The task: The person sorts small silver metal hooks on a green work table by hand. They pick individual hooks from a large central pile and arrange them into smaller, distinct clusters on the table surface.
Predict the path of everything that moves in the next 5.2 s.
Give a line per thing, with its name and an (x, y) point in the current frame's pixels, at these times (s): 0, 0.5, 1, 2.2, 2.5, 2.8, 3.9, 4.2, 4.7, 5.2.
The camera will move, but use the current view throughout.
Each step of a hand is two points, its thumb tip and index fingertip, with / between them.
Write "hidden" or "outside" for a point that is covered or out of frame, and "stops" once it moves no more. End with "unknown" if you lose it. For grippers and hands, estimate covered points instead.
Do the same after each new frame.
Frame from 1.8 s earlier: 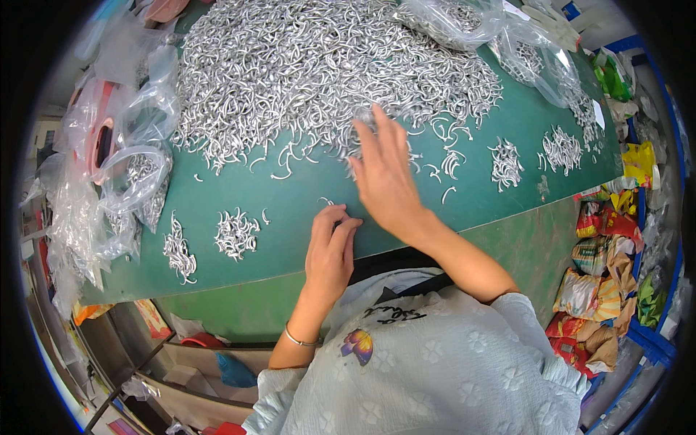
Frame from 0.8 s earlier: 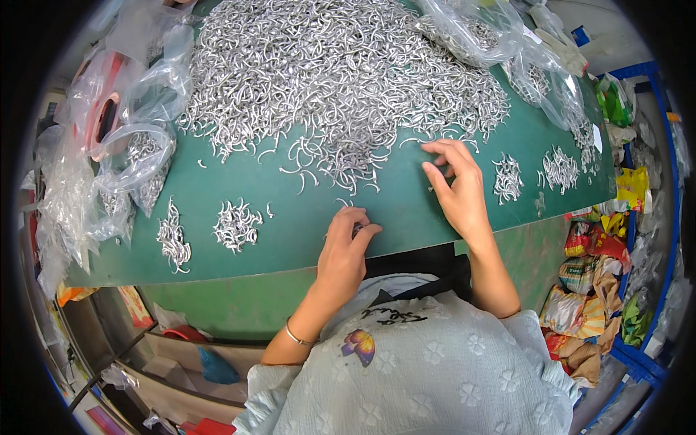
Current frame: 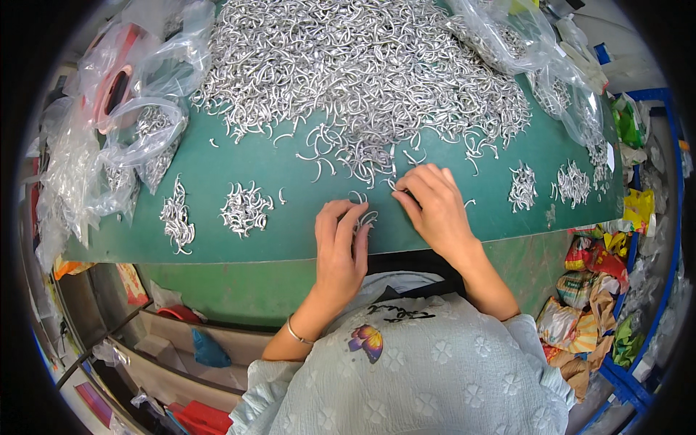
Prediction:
left hand: (364, 229)/(365, 208) (369, 233)/(374, 216) (377, 233)/(382, 216) (386, 236)/(392, 219) (392, 236)/(397, 218) (378, 234)/(387, 226) (367, 222)/(375, 207) (370, 220)/(370, 198) (384, 229)/(378, 219) (370, 225)/(376, 212)
right hand: (401, 192)/(407, 189) (412, 165)/(422, 163) (421, 191)/(425, 178) (407, 191)/(412, 185) (397, 177)/(400, 170) (404, 173)/(408, 169) (403, 164)/(410, 160) (395, 200)/(399, 196) (392, 167)/(388, 156) (430, 153)/(433, 141)

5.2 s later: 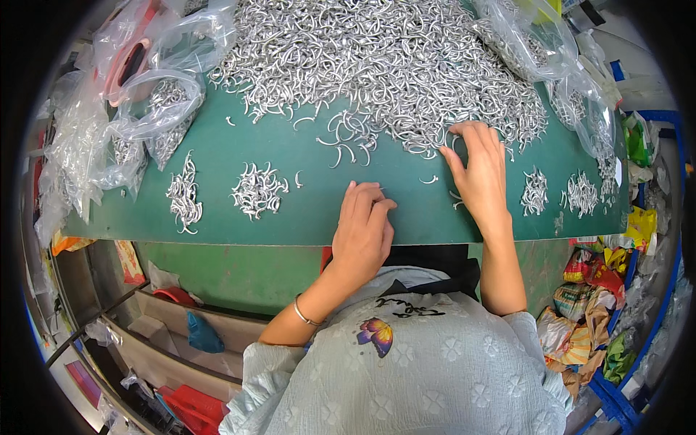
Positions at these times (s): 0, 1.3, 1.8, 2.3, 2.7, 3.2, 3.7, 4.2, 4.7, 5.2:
left hand: (384, 216)/(391, 204) (397, 217)/(396, 198) (396, 220)/(398, 209) (387, 218)/(399, 200) (398, 221)/(402, 194) (400, 218)/(400, 191) (399, 220)/(398, 206) (399, 218)/(399, 200) (401, 224)/(396, 213) (397, 221)/(396, 211)
right hand: (449, 150)/(453, 138) (429, 185)/(433, 181) (453, 160)/(458, 152) (460, 148)/(467, 147) (418, 157)/(423, 150) (409, 188)/(414, 182) (443, 149)/(447, 147) (424, 191)/(426, 186) (449, 169)/(455, 164) (431, 165)/(438, 159)

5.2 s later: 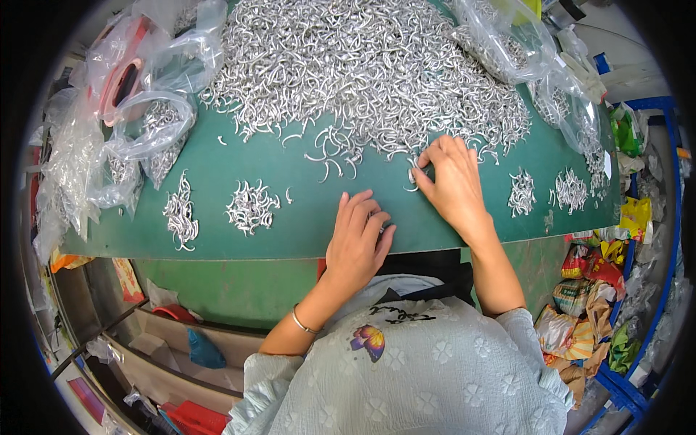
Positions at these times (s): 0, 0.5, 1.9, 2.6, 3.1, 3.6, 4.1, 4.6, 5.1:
right hand: (417, 173)/(423, 167) (412, 174)/(418, 168) (451, 200)/(455, 192) (460, 213)/(467, 197) (432, 214)/(442, 197) (474, 198)/(483, 189) outside outside outside

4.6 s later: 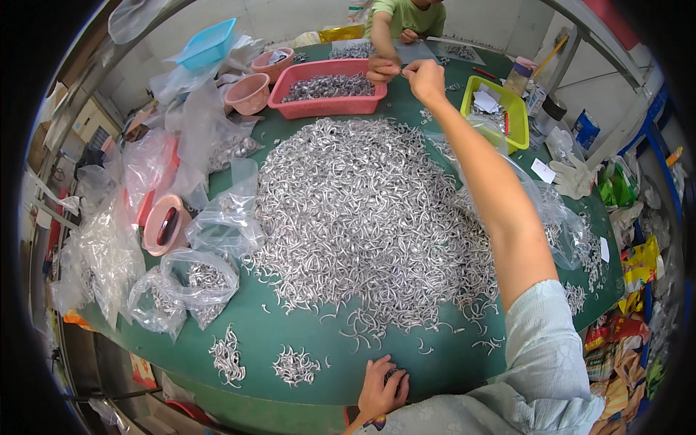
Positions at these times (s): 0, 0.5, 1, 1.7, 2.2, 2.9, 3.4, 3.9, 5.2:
small silver metal hook: (400, 70) (425, 107) (456, 279) (593, 294) (603, 272) hidden hidden hidden hidden
left hand: (405, 377)/(403, 371) (399, 375)/(400, 370) (387, 371)/(389, 365) (364, 361)/(366, 358) (377, 368)/(376, 359) (392, 378)/(392, 362) (414, 372)/(417, 358) (378, 373)/(377, 359) (383, 388)/(373, 368)
right hand: (402, 73)/(405, 72) (433, 108)/(426, 110) (467, 292)/(463, 286) (596, 291)/(596, 288) (602, 272)/(604, 270) (475, 348)/(480, 335) (472, 320)/(477, 318) (435, 355)/(439, 353) (442, 335)/(446, 328)

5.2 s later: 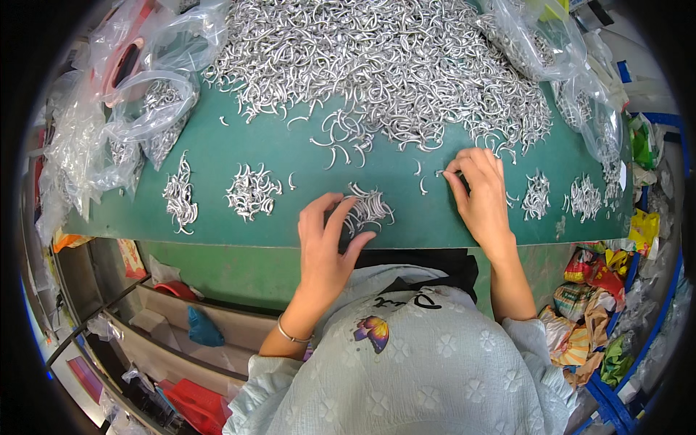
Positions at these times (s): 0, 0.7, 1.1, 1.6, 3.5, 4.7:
left hand: (363, 233)/(353, 199) (363, 241)/(363, 213) (348, 241)/(353, 215) (352, 237)/(356, 211) (378, 213)/(383, 194) (419, 199)/(429, 183)
right hand: (446, 176)/(452, 167) (408, 188)/(409, 181) (441, 173)/(442, 167) (421, 168)/(423, 157) (533, 197)/(538, 191) (465, 185)/(470, 180)

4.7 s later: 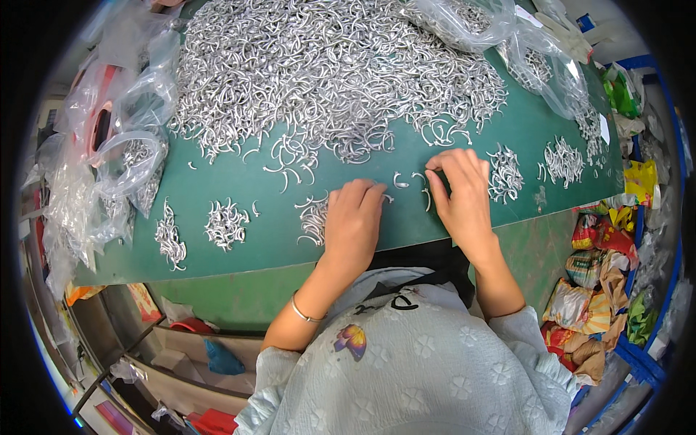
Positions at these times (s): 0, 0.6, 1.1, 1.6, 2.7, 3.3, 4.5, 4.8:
left hand: (380, 201)/(385, 184) (383, 204)/(388, 178) (387, 205)/(399, 174) (395, 205)/(405, 186) (319, 138)/(310, 136) (221, 217)/(218, 206) (361, 229)/(362, 206) (348, 228)/(351, 211)
right hand: (424, 178)/(427, 171) (442, 175)/(446, 167) (420, 183)/(421, 171) (447, 173)/(449, 164) (421, 139)/(422, 131) (423, 182)/(419, 163) (365, 148)/(349, 132) (348, 161)/(344, 153)

